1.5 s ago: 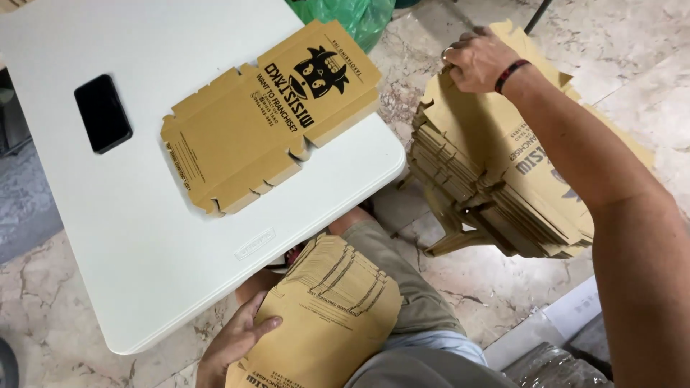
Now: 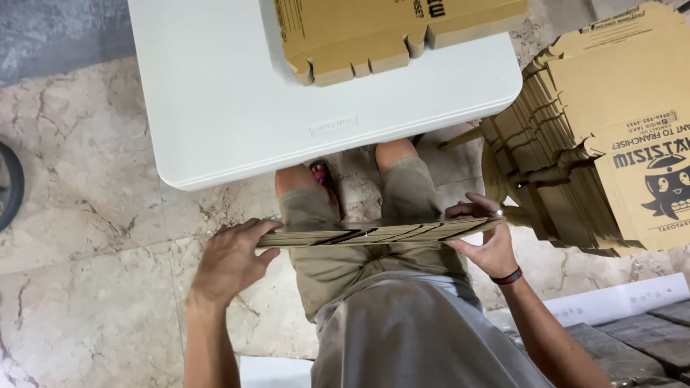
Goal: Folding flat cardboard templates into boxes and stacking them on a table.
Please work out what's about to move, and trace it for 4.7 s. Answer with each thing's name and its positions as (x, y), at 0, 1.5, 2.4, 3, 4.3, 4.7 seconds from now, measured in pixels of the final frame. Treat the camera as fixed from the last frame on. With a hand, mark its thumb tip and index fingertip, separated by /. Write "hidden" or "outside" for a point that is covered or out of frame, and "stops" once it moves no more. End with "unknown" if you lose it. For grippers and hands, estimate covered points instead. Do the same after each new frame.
bundle of flat printed cardboard box templates: (377, 233) (357, 203) (362, 205) outside outside outside
left hand: (280, 255)/(284, 233) (282, 238)/(265, 220) (281, 234)/(259, 215) (253, 20)/outside outside (320, 192)/(308, 224)
right hand: (444, 242)/(466, 195) (450, 207)/(453, 197) (463, 205)/(465, 191) outside outside (570, 16)/outside

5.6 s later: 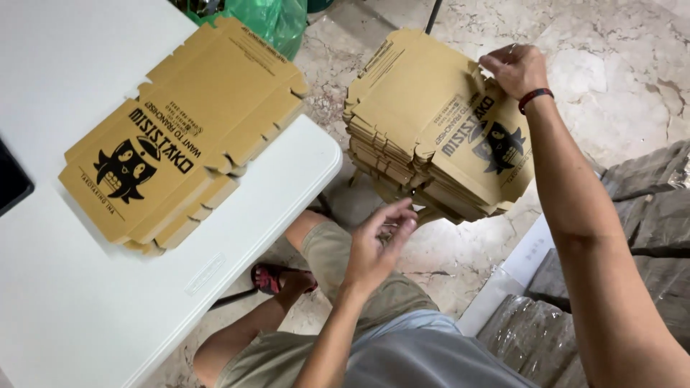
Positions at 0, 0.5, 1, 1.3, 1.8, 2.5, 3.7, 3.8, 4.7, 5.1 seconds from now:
bundle of flat printed cardboard box templates: (444, 116) (438, 107) (431, 104) (429, 108) (426, 107) (446, 102) (357, 257) (345, 288) (317, 312) (317, 312)
left hand: (414, 228)/(411, 202) (422, 172)/(418, 142) (423, 169)/(378, 148) (440, 163)/(393, 153) (437, 157)/(392, 152) (431, 152)/(390, 152) (287, 361)/(273, 345) (275, 371)/(265, 353) (181, 378)/(140, 355) (0, 171)/outside
right hand: (482, 58)/(488, 60) (470, 69)/(470, 69) (446, 60)/(458, 63) (437, 67)/(454, 54) (435, 65)/(454, 63) (437, 45)/(454, 24) (415, 281)/(412, 271) (401, 302)/(396, 311) (342, 133)/(336, 128) (298, 104)/(290, 84)

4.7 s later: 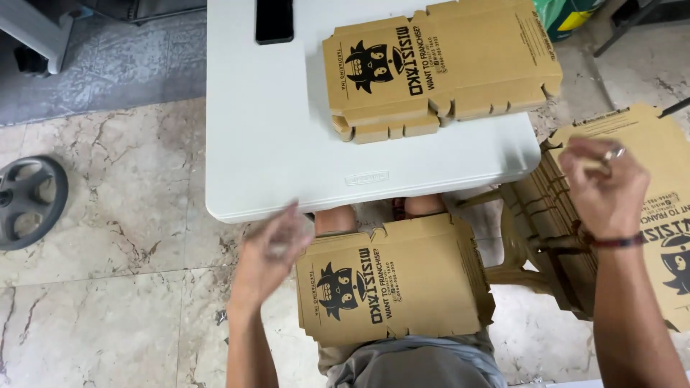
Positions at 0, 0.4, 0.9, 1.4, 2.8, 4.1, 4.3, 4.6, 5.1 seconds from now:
bundle of flat printed cardboard box templates: (390, 278) (390, 278) (390, 278) (390, 278) (390, 278) (390, 278) (387, 278) (389, 272) (400, 127)
left hand: (312, 236)/(297, 198) (323, 10)/outside (389, 10)/(364, 33) (386, 16)/(378, 24) (383, 10)/(370, 31) (268, 221)/(267, 214) (293, 265)/(303, 265) (315, 282)/(313, 268) (253, 188)/(245, 171)
right hand: (572, 151)/(568, 143) (544, 102)/(555, 81) (538, 105)/(552, 85) (540, 101)/(550, 85) (550, 101)/(573, 107) (495, 225)/(506, 221) (460, 234)/(467, 241) (459, 253)/(474, 244) (529, 136)/(530, 143)

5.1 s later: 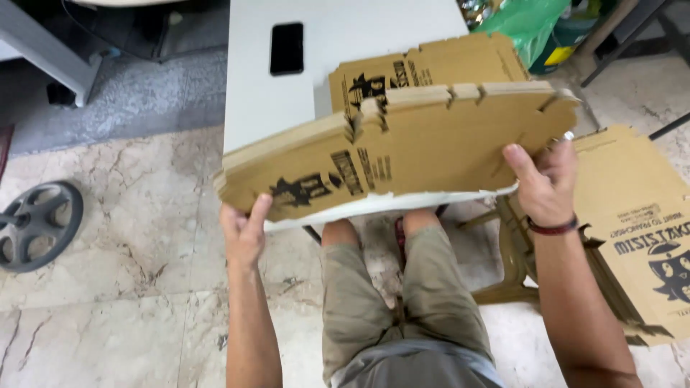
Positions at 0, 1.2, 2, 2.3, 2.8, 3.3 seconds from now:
bundle of flat printed cardboard box templates: (397, 145) (375, 124) (387, 265) (371, 291) (381, 299) (364, 318)
left hand: (267, 197)/(261, 183) (293, 147)/(273, 124) (324, 316)/(313, 297) (299, 310)/(302, 304) (311, 304)/(328, 298) (282, 333)/(280, 307)
right hand: (506, 150)/(509, 156) (458, 111)/(467, 95) (437, 306)/(465, 321) (421, 265)/(435, 263) (366, 239)/(395, 244) (387, 260)/(412, 243)

